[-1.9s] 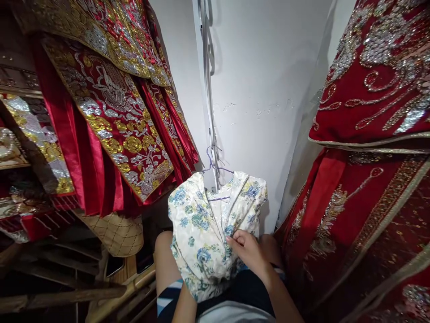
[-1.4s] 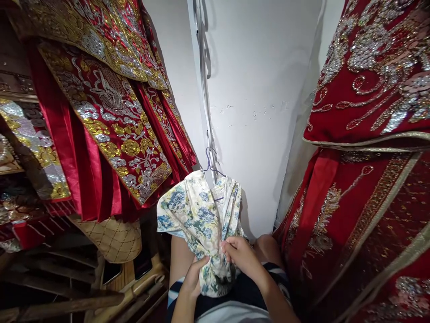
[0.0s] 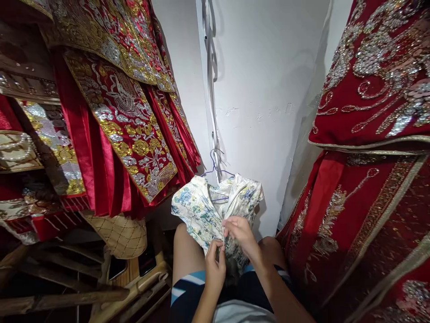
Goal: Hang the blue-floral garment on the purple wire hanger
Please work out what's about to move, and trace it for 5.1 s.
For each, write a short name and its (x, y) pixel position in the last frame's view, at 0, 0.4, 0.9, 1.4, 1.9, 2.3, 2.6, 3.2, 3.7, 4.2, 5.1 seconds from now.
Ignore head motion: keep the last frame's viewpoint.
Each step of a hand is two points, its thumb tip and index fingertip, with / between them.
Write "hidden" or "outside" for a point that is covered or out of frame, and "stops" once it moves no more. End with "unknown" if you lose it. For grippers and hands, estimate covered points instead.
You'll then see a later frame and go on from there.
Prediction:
blue-floral white garment: (216, 215) (211, 217) (217, 224) (218, 221) (233, 250) (239, 250) (247, 261) (208, 226) (218, 227) (223, 217) (229, 216)
purple wire hanger: (218, 179) (218, 179) (218, 179) (218, 179) (218, 179) (218, 179) (218, 179) (218, 179) (226, 179) (221, 175) (221, 173)
left hand: (225, 246)/(225, 251) (223, 240)/(222, 244) (215, 185)/(217, 187) unknown
right hand: (221, 220)/(223, 228) (220, 180)/(219, 185) (218, 187)/(221, 193) (220, 221)/(223, 228) (233, 222)/(231, 235) (236, 219)/(231, 225) (245, 255)/(243, 252) (224, 191)/(226, 194) (242, 201)/(236, 189) (254, 187)/(251, 179) unknown

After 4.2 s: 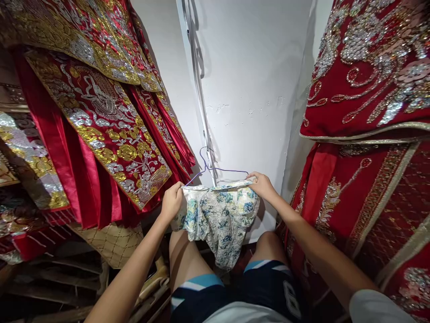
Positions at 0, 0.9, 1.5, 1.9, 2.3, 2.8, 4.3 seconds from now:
blue-floral white garment: (220, 219) (226, 217) (224, 210) (198, 271) (193, 265) (208, 215) (219, 216)
purple wire hanger: (212, 177) (214, 174) (208, 168) (170, 212) (200, 213) (205, 176) (213, 182)
left hand: (181, 190)/(185, 193) (181, 182)/(179, 184) (193, 180)/(188, 183) (175, 179)/(183, 194) (216, 187)/(220, 189) (212, 231)/(207, 225) (228, 228)/(228, 236)

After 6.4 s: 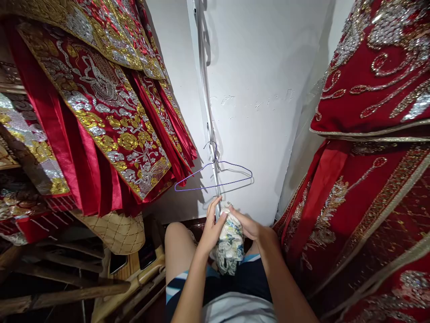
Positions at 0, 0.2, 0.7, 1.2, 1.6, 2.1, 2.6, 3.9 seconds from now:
blue-floral white garment: (228, 240) (232, 239) (212, 226) (212, 223) (223, 216) (225, 215) (227, 211) (225, 205)
purple wire hanger: (214, 176) (214, 176) (214, 176) (226, 173) (228, 171) (222, 172) (219, 167) (214, 160)
left hand: (224, 213)/(222, 200) (224, 239)/(222, 248) (176, 210)/(177, 213) (193, 183)/(194, 184) (192, 181)/(197, 177) (183, 178)/(183, 177) (187, 186)/(186, 190) (167, 180)/(171, 171)
right hand: (227, 210)/(218, 215) (227, 220)/(228, 217) (224, 187)/(227, 192) (235, 196)/(237, 200) (256, 184)/(265, 164) (257, 189)/(256, 187) (263, 175)/(253, 176) (271, 172)/(269, 175)

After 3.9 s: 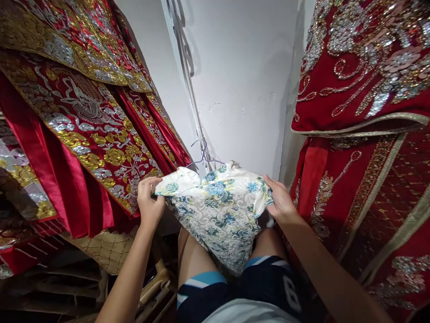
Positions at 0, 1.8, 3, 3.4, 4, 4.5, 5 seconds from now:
blue-floral white garment: (220, 211) hidden (207, 227) (211, 225) (205, 231) (214, 215) (204, 219)
purple wire hanger: (206, 166) hidden (205, 177) (200, 183) stops
right hand: (263, 173)/(261, 176) (235, 256)/(219, 266) (228, 233)/(233, 238) (227, 236)/(237, 244) (228, 231)/(233, 236) (213, 245)/(217, 249) (211, 188)/(212, 193)

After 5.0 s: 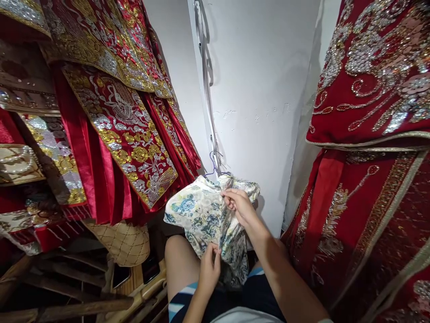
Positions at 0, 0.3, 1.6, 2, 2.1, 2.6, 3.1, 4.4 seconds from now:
blue-floral white garment: (214, 221) (216, 222) (211, 228) (224, 221) (224, 223) (227, 225) (242, 245) (218, 228)
left hand: (222, 250)/(221, 256) (214, 229)/(215, 228) (167, 205)/(169, 207) (179, 211)/(180, 214) (176, 209)/(178, 211) (194, 216)/(197, 211) (239, 224)/(241, 228) (187, 216)/(187, 218)
right hand: (223, 191)/(223, 195) (222, 190)/(221, 193) (228, 219)/(230, 224) (239, 221)/(242, 227) (238, 222)/(241, 228) (230, 235)/(232, 239) (238, 214)/(230, 222) (234, 199)/(239, 203)

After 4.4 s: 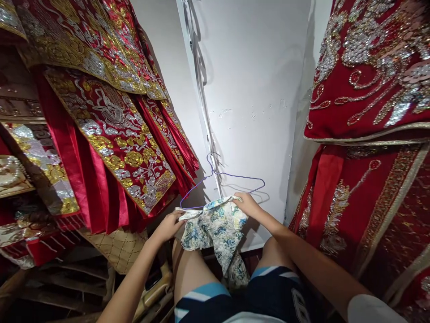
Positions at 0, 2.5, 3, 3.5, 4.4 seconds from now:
blue-floral white garment: (218, 231) (194, 270) (222, 222) (221, 222) (218, 224)
purple wire hanger: (219, 187) (173, 214) (234, 181) (215, 185) (214, 181)
left hand: (187, 220)/(186, 222) (178, 185)/(190, 200) (193, 193)/(205, 195) (222, 234)/(213, 225) (211, 244)/(194, 239)
right hand: (233, 200)/(239, 205) (219, 240)/(207, 200) (256, 205)/(255, 184) (242, 201)/(241, 178) (228, 236)/(229, 248)

